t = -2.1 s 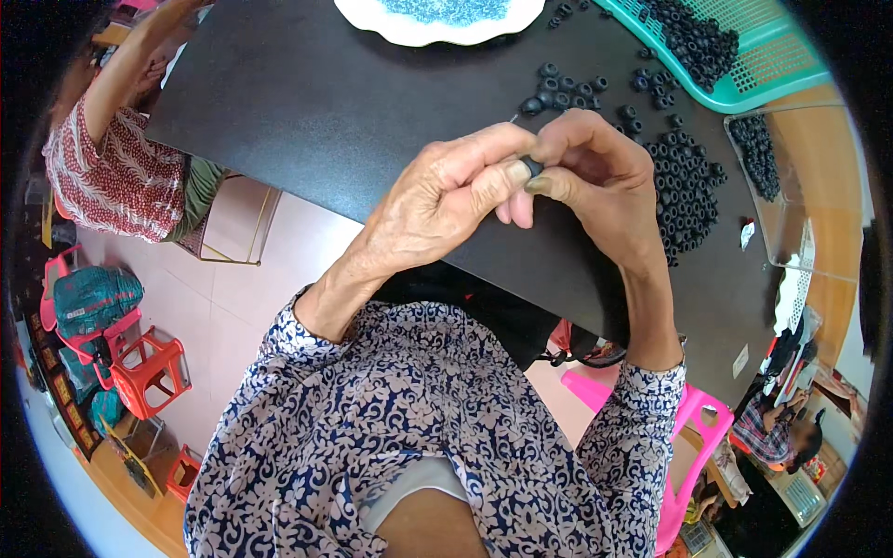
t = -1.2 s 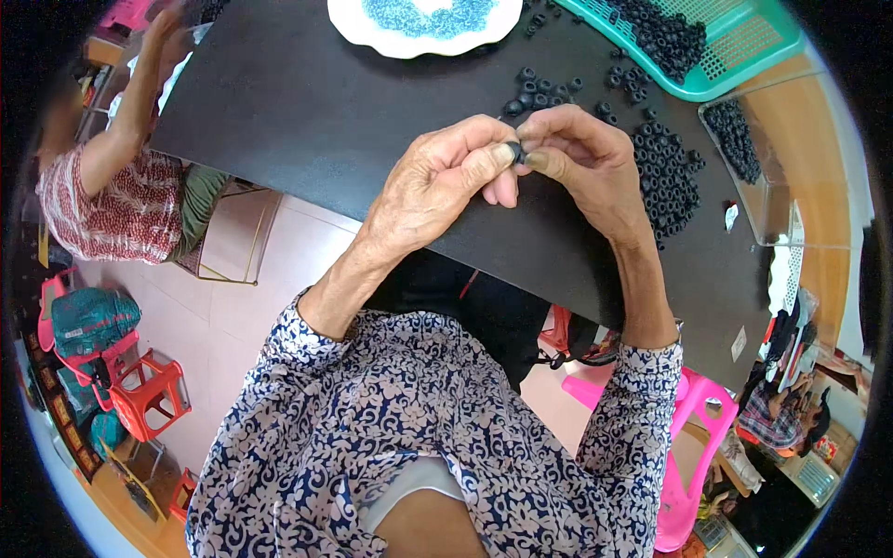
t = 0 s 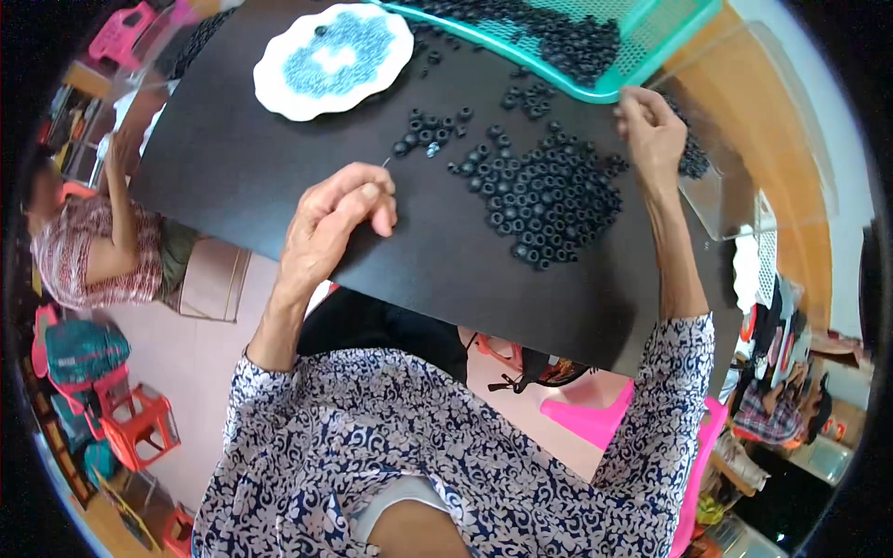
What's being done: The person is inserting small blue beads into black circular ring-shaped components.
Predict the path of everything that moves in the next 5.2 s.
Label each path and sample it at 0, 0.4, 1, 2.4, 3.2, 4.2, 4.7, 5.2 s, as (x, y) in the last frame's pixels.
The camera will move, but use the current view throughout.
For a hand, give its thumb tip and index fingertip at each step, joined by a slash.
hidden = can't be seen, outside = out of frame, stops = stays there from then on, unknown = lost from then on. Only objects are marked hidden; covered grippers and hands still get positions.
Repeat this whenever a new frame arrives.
left hand: (374, 186)/(391, 193) (380, 192)/(396, 197) (387, 202)/(403, 207) (382, 200)/(398, 203) (350, 179)/(369, 178) (349, 184)/(369, 185) (357, 190)/(368, 185) (355, 199)/(363, 186)
right hand: (624, 95)/(623, 90) (530, 104)/(520, 86) (445, 61)/(434, 43) (447, 121)/(438, 105) (382, 181)/(368, 165) (374, 183)/(355, 164) (330, 48)/(315, 45) (326, 54)/(319, 46)

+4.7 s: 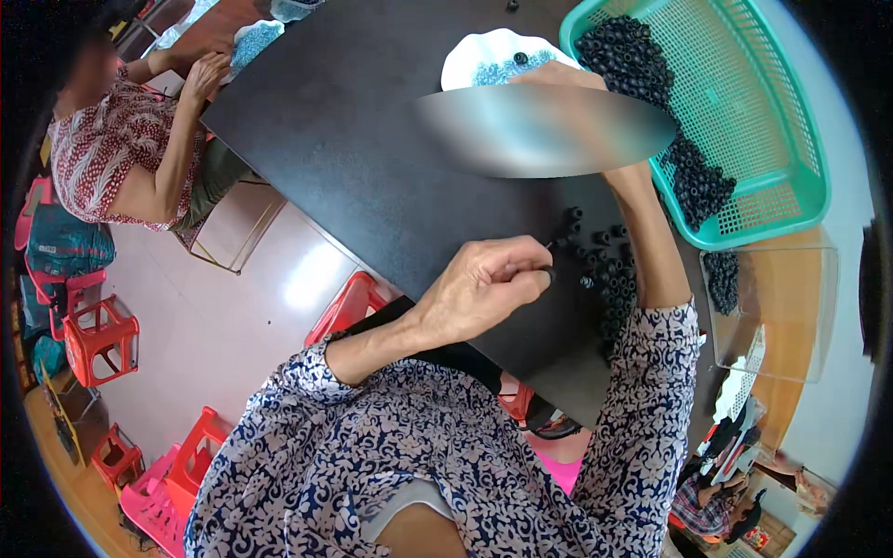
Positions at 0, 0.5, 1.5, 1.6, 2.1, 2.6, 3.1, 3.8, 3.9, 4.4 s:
black ring component: (548, 275) (546, 284) (536, 281) (536, 282) (539, 286) (544, 277) (542, 278) (549, 275) (551, 279) (558, 296)
small black ring insert: hidden hidden hidden hidden hidden hidden (598, 207) (570, 283) (569, 285) (565, 294)
left hand: (539, 281)/(543, 274) (540, 293)/(545, 279) (530, 285)/(540, 282) (530, 287)/(539, 284) (532, 285)/(543, 286) (541, 279)/(546, 280) (540, 279)/(546, 280) (542, 277)/(549, 278) (546, 280)/(550, 281) (551, 307)/(560, 294)
right hand: (541, 95)/(525, 78) (524, 90)/(519, 75) (550, 300)/(557, 280) (547, 301)/(554, 282) (555, 293)/(555, 280) (624, 199)/(628, 182) (599, 218)/(601, 201) (563, 296)/(572, 277) (562, 294)/(571, 281) (561, 293)/(577, 287)

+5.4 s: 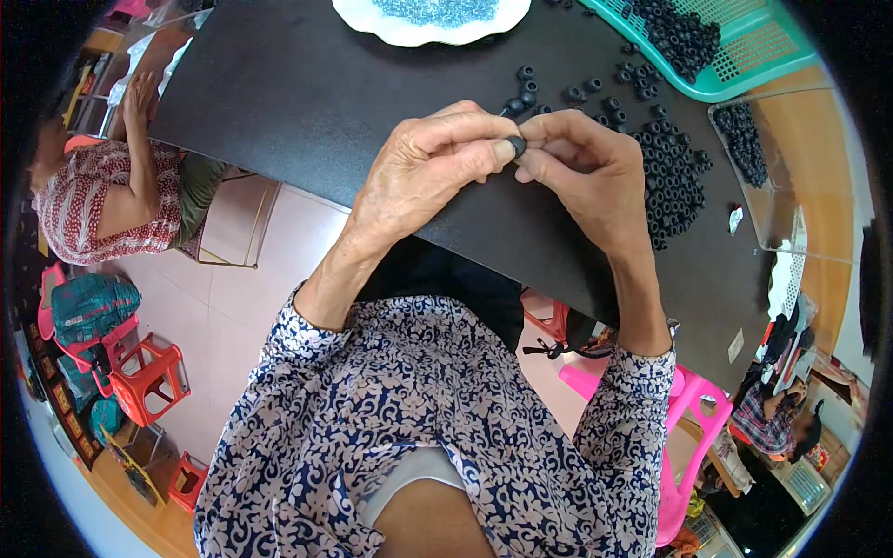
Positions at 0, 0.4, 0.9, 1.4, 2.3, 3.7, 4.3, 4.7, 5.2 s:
black ring component: (515, 145) (502, 125) (505, 131) (509, 148) (496, 164) (524, 180) hidden hidden hidden
left hand: (507, 154)/(516, 143) (492, 129)/(506, 121) (497, 138)/(507, 127) (499, 150)/(514, 145) (486, 167)/(508, 164) (472, 147)/(487, 160) (481, 152)/(492, 166) (481, 160)/(495, 170) (482, 160)/(495, 172)
right hand: (527, 157)/(524, 140) (530, 150)/(529, 126) (522, 156)/(523, 135) (519, 170)/(526, 149) (496, 184)/(514, 163) (534, 193)/(536, 165) (713, 121)/(704, 115) (664, 91)/(656, 75) (630, 50)/(620, 33)

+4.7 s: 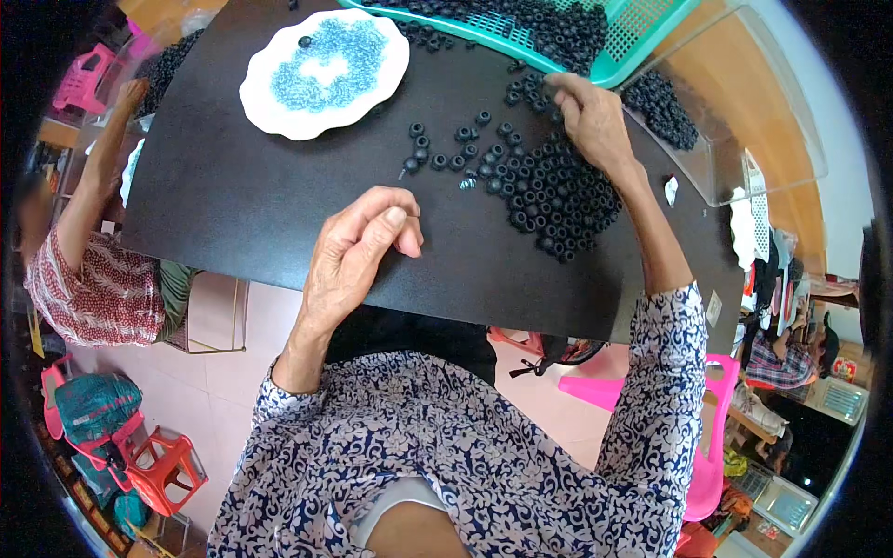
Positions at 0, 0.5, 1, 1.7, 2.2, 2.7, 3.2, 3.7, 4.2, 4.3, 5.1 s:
black ring component: hidden hidden hidden hidden (495, 96) (461, 139) (415, 207) (443, 237) (406, 211) (403, 206) (410, 204)
left hand: (399, 210)/(417, 215) (400, 209)/(419, 217) (403, 207)/(421, 214) (405, 208)/(421, 215) (402, 209)/(420, 216) (387, 208)/(404, 206) (370, 189)/(390, 179) (429, 229)/(447, 215) (390, 206)/(417, 189) (388, 205)/(409, 185) (390, 208)/(421, 195)
right hand: (566, 93)/(555, 80) (525, 65)/(513, 53) (510, 89)/(502, 83) (506, 93)/(497, 84) (507, 101)/(496, 86) (477, 105)/(481, 89) (428, 238)/(435, 212) (442, 249)/(444, 226) (414, 227)/(406, 195) (414, 220)/(403, 189) (410, 226)/(410, 192)

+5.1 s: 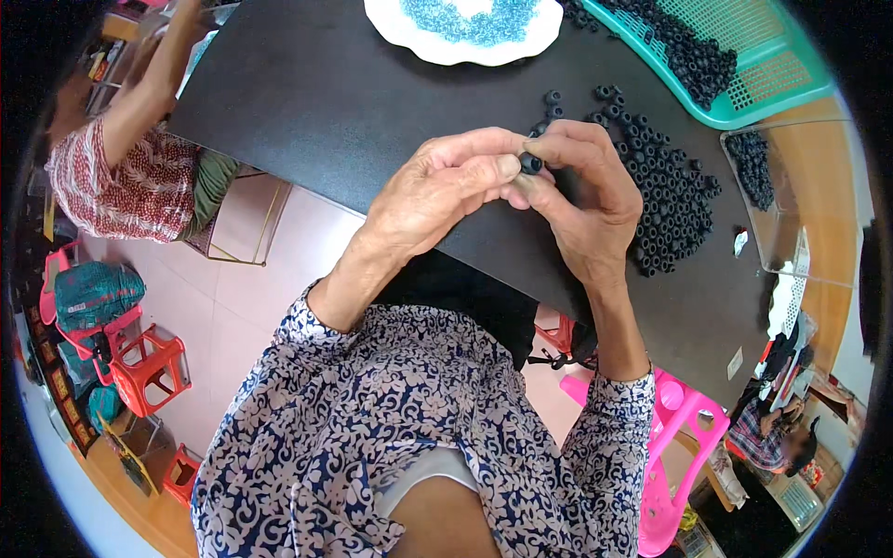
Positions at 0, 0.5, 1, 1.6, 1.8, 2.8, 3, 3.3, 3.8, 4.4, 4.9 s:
black ring component: (530, 163) (526, 169) (516, 151) (519, 165) (520, 166) (518, 172) (519, 174) (520, 173) (519, 167) (503, 134) (527, 172)
small blue bead: hidden hidden hidden hidden hidden hidden hidden hidden hidden (532, 141) (535, 175)
left hand: (512, 159)/(539, 157) (513, 167)/(527, 161) (509, 159)/(522, 149) (512, 179)/(520, 161) (514, 179)/(520, 159) (509, 183)/(519, 162) (511, 184)/(521, 163) (514, 184)/(520, 163) (513, 180)/(517, 164) (497, 137)/(512, 136) (520, 171)/(527, 167)
right hand: (520, 184)/(538, 151) (525, 188)/(532, 154) outside outside outside outside outside outside outside (556, 155)/(563, 147) (560, 191)/(563, 181)

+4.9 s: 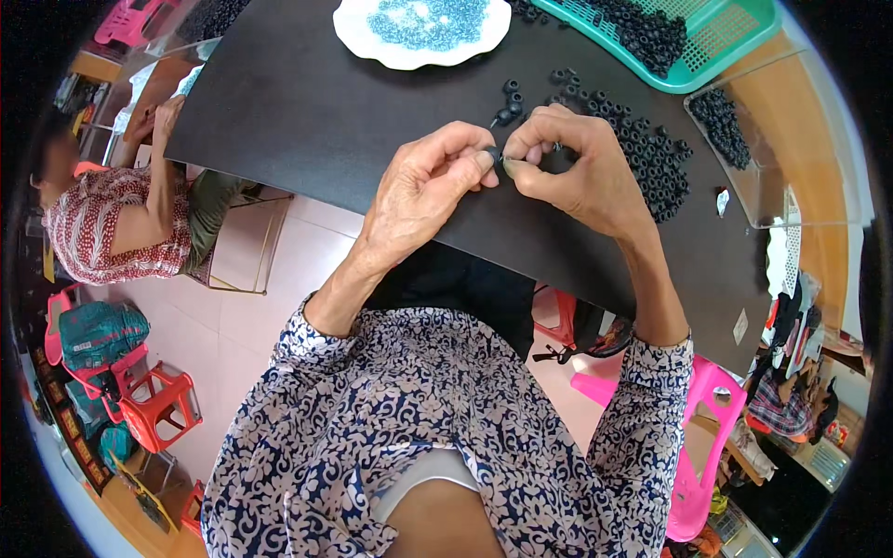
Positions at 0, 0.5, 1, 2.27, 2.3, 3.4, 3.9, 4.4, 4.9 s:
black ring component: (493, 156) (483, 145) (484, 148) (472, 157) (470, 158) (464, 161) (463, 158) (472, 156) (485, 159)
small black ring insert: hidden hidden hidden hidden hidden hidden (545, 224) (522, 205) (499, 168)
left hand: (485, 155)/(493, 153) (476, 146)/(490, 146) (480, 149)/(491, 150) (465, 160)/(473, 160) (467, 160)/(474, 160) (457, 161)/(468, 164) (458, 159)/(469, 161) (468, 158)/(477, 157) (478, 160)/(487, 159)
right hand: (526, 169)/(528, 159) (510, 149)/(509, 139) (509, 154)/(511, 143) (555, 98)/(548, 84) (548, 109)/(542, 96) (544, 236)/(555, 213) (557, 234)/(553, 215) (528, 219)/(532, 201) (502, 183)/(505, 162)

